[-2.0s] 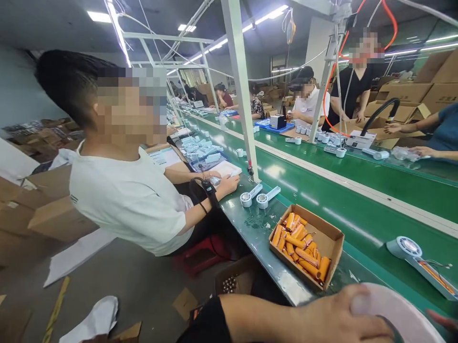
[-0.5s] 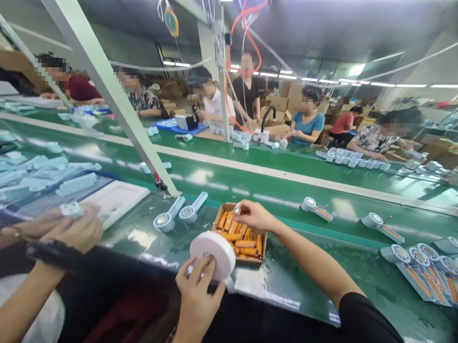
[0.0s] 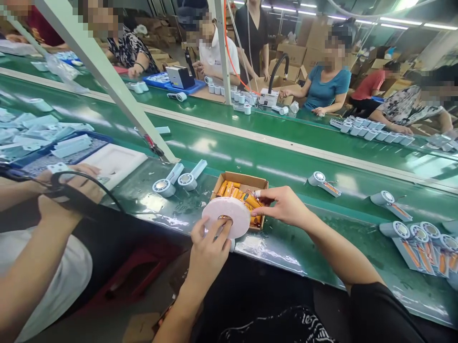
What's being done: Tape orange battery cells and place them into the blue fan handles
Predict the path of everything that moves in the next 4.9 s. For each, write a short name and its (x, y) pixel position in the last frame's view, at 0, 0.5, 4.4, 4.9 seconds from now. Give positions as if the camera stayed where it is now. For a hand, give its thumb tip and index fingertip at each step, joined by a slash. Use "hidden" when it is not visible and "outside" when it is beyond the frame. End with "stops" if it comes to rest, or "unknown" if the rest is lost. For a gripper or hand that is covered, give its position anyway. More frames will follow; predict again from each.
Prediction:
white foam tape roll: (226, 218) (236, 218) (255, 206) (208, 211)
orange battery cell: (254, 201) (257, 202) (327, 184) (327, 184)
left hand: (224, 232)/(231, 223) (229, 230)/(241, 221) (253, 227)/(251, 209) (219, 217)/(214, 208)
right hand: (248, 214)/(250, 203) (255, 214)/(258, 211) unknown

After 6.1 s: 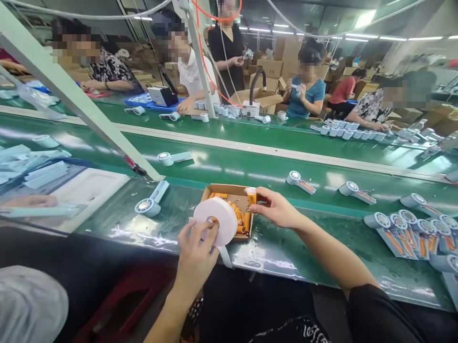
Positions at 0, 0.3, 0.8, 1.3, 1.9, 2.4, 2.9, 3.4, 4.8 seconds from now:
white foam tape roll: (215, 221) (220, 220) (228, 224) (237, 218) (240, 215) stops
orange battery cell: (252, 198) (253, 206) (250, 208) (262, 204) (296, 204) (277, 236) (284, 236) (286, 240) (287, 239)
left hand: (208, 237)/(218, 226) (211, 236)/(224, 223) (216, 238)/(231, 227) (226, 233)/(241, 222) (233, 237)/(246, 219) (278, 246)/(277, 237) (281, 248)/(279, 249) (278, 246)/(282, 244) (278, 239)/(304, 241)
right hand: (249, 208)/(242, 195) (252, 215)/(242, 198) (253, 214)/(244, 208) (260, 211)/(259, 198) (295, 204)/(305, 190) unknown

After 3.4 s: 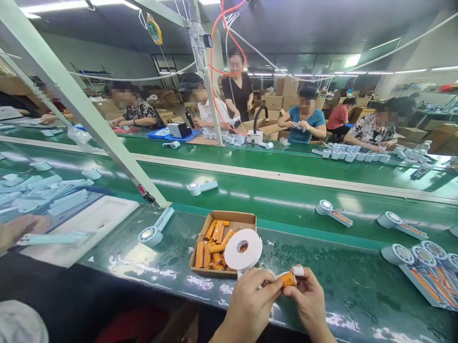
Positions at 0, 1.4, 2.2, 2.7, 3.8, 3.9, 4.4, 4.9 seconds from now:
white foam tape roll: (243, 249) (243, 249) (243, 249) (243, 249) (243, 249) (244, 249) (217, 262) (213, 267)
orange battery cell: (286, 280) (285, 283) (361, 269) (306, 204) (289, 207) (292, 210) (323, 215) (323, 215)
light blue fan handle: (202, 188) (202, 188) (202, 188) (282, 206) (278, 198) (284, 203) (307, 208) (307, 208)
left hand: (279, 287)/(285, 284) (280, 278)/(308, 281) unknown
right hand: (281, 289)/(290, 276) (276, 289)/(277, 282) (360, 265)/(359, 259) (303, 206)/(304, 202) (283, 206)/(285, 209) (289, 214)/(289, 213) (243, 319)/(237, 294) (219, 251)/(218, 246)

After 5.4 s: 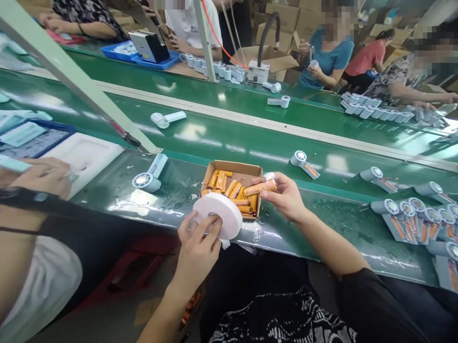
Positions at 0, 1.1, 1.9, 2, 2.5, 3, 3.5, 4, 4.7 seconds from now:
white foam tape roll: (218, 215) (254, 232) (296, 237) (289, 239) (233, 201) stops
orange battery cell: (259, 188) (283, 213) (335, 180) (340, 176) (320, 207) (322, 210) (315, 174) (287, 158) (281, 161)
light blue fan handle: (167, 118) (167, 118) (167, 118) (167, 118) (196, 110) (229, 123) (279, 153) (280, 156) (284, 156)
left hand: (214, 231)/(222, 223) (240, 241)/(260, 235) (281, 248)/(289, 243) (270, 240)/(281, 234) (196, 121)/(191, 125) (222, 134)/(220, 133) (269, 159)/(266, 158) (275, 154)/(273, 156) (281, 153)/(280, 154)
right hand: (260, 193)/(261, 181) (288, 226)/(282, 220) unknown

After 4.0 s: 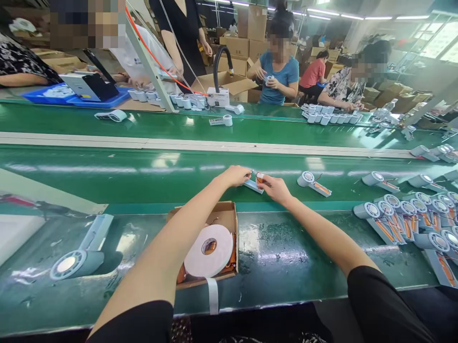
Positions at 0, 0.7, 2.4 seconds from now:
white foam tape roll: (209, 250) (209, 250) (163, 288)
orange battery cell: (260, 180) (256, 184) (277, 186)
light blue fan handle: (251, 183) (255, 182) (270, 182)
left hand: (247, 178)/(247, 180) (253, 176)/(254, 177) (171, 304)/(159, 280)
right hand: (258, 185)/(255, 180) (253, 190)/(255, 187) (204, 235)/(203, 235)

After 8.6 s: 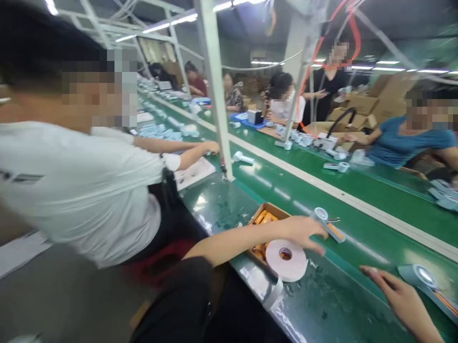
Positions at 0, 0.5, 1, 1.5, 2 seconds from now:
white foam tape roll: (286, 258) (280, 250) (234, 251) (243, 248) (270, 265)
left hand: (323, 255)/(328, 242) (270, 273)/(284, 256) (241, 261)/(239, 244) (236, 263)/(243, 255) (255, 272)/(271, 271)

